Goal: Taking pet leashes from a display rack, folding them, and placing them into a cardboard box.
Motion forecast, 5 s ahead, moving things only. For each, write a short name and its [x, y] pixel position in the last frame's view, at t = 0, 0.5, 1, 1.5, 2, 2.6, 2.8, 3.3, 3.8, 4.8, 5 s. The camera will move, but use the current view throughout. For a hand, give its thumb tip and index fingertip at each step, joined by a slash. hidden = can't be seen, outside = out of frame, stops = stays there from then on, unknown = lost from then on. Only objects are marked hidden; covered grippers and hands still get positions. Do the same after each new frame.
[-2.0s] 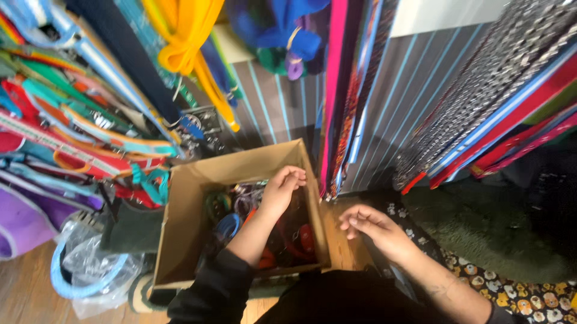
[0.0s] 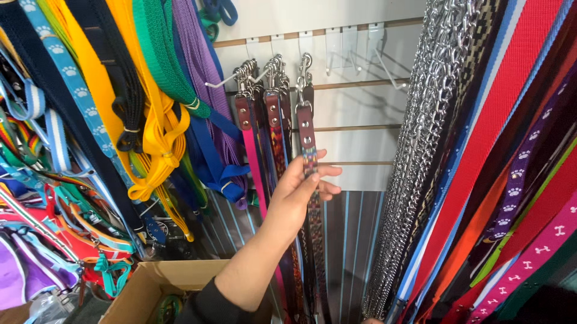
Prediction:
multicolored patterned leash with brown leather ends: [312, 202] [297, 220] [314, 235] [337, 283] [337, 315] [296, 311] outside outside [274, 304] outside outside
left hand: [318, 175]/[326, 155] [291, 185]/[305, 160] [315, 222]/[330, 200] [330, 260]/[353, 251] [336, 316]/[355, 312] [286, 320]/[305, 300] outside outside [259, 288]/[274, 272] outside [279, 312]/outside

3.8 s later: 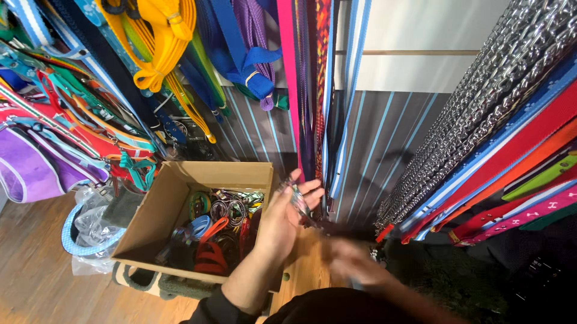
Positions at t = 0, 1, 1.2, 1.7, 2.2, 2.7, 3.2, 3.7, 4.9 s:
multicolored patterned leash with brown leather ends: [300, 203] [326, 250] [316, 235] [294, 207] [320, 239] [313, 235] [324, 219] [304, 210] [312, 227]
left hand: [287, 189]/[301, 174] [319, 229]/[352, 245] [305, 211]/[337, 222] [282, 190]/[297, 179] [301, 205]/[346, 219] [310, 212]/[339, 229] [318, 209]/[336, 214] [300, 194]/[316, 187] [305, 203]/[325, 213]
right hand: [343, 259]/[342, 245] [352, 169]/[324, 178] [374, 168]/[335, 171] [357, 256]/[357, 269] [332, 228]/[310, 230] [370, 166]/[334, 168] [337, 254]/[312, 236] [349, 250]/[344, 253] [353, 231]/[316, 237]

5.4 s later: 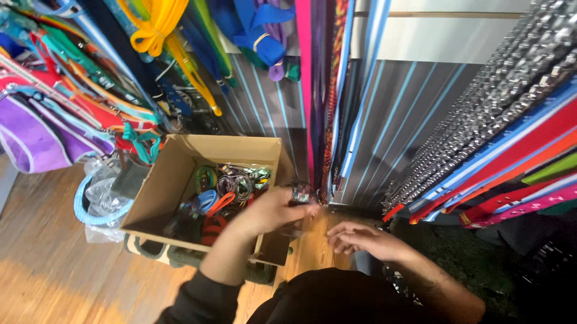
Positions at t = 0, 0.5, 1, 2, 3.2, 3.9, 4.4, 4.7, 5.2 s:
multicolored patterned leash with brown leather ends: [301, 198] [228, 178] [246, 209] [197, 163] [211, 174] stops
light blue leash with white stripe: [368, 63] [368, 63] [368, 63] [368, 63] [368, 63] [381, 38] [375, 53] [398, 61] [374, 148]
left hand: [311, 202]/[311, 208] [229, 193]/[214, 192] [234, 229]/[232, 227] [203, 169]/[196, 162] [295, 189]/[298, 190] [292, 194]/[295, 193] [293, 194]/[295, 193] [299, 194]/[299, 194] [289, 161]/[319, 171]
right hand: [341, 240]/[327, 241] [322, 229]/[314, 232] [248, 227]/[236, 181] [256, 183]/[254, 174] [389, 96]/[382, 95] outside outside outside [382, 99]/[358, 97]

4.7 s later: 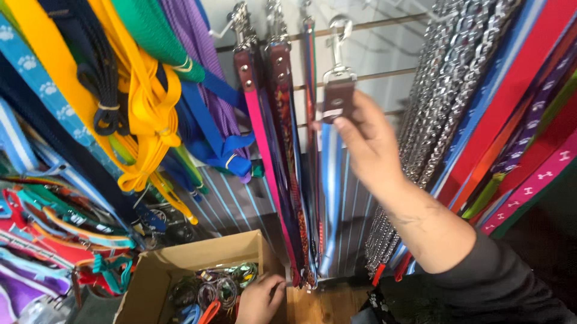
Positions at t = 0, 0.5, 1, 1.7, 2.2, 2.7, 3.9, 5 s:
light blue leash with white stripe: [331, 176] [337, 240] [332, 264] [307, 259] [298, 260] [349, 262] [294, 266] [319, 298]
left hand: [282, 286]/[282, 286] [267, 259]/[296, 260] [337, 300]/[349, 282] [315, 259]/[318, 234] [294, 237]/[300, 222] [332, 287]/[342, 272] [281, 239]/[292, 230] outside/[326, 318]
right hand: [336, 121]/[332, 94] [329, 197]/[311, 200] [337, 251]/[320, 235] [325, 298]/[314, 296] outside [379, 271]/[352, 256] outside [333, 306]/[312, 270]

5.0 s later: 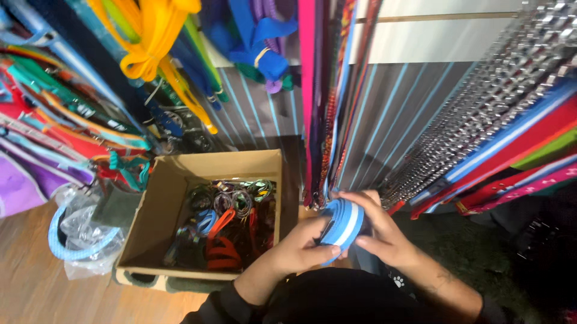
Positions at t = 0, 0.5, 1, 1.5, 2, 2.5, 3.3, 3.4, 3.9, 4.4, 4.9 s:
light blue leash with white stripe: [341, 225] [291, 218] [238, 218] [239, 241] hidden hidden hidden hidden hidden hidden [246, 237]
thin green, orange and blue striped leash: [361, 76] [361, 76] [361, 76] [361, 76] [361, 76] [361, 76] outside outside [437, 29] [415, 158] [376, 215]
left hand: [341, 253]/[345, 244] [285, 236]/[295, 220] [182, 222]/[190, 213] [196, 229]/[202, 221] [285, 196]/[291, 190] [373, 96]/[382, 92] outside outside outside [451, 100]/[481, 91] [356, 232]/[378, 233]
right hand: [359, 236]/[339, 198] [284, 261]/[291, 192] [249, 237]/[237, 195] [252, 238]/[242, 219] [302, 237]/[292, 231] [375, 237]/[371, 232] [382, 227]/[376, 224] [381, 226]/[376, 224] [370, 228]/[364, 228] [383, 221]/[379, 211] [382, 204]/[365, 198]

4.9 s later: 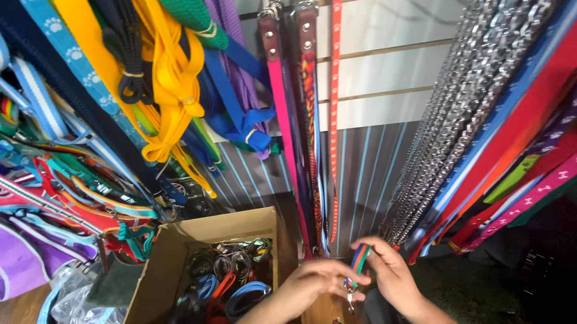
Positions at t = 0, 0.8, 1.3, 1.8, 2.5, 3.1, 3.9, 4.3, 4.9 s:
thin green, orange and blue striped leash: [360, 261] [296, 269] [333, 275] [292, 279] [352, 279] [331, 276] [336, 298] [283, 272] [263, 294]
left hand: [343, 279]/[363, 279] [295, 254]/[311, 248] [310, 303]/[317, 310] [270, 264]/[298, 284] [350, 306]/[354, 314] [327, 269]/[337, 258] [337, 303]/[346, 319] [255, 267]/[282, 248] [284, 320]/[274, 299]
right hand: [367, 251]/[353, 247] [307, 300]/[296, 297] [347, 274]/[346, 265] [308, 311]/[303, 315] [365, 264]/[360, 249] outside [341, 296]/[325, 288] [314, 309]/[301, 312] [302, 323]/[291, 296]

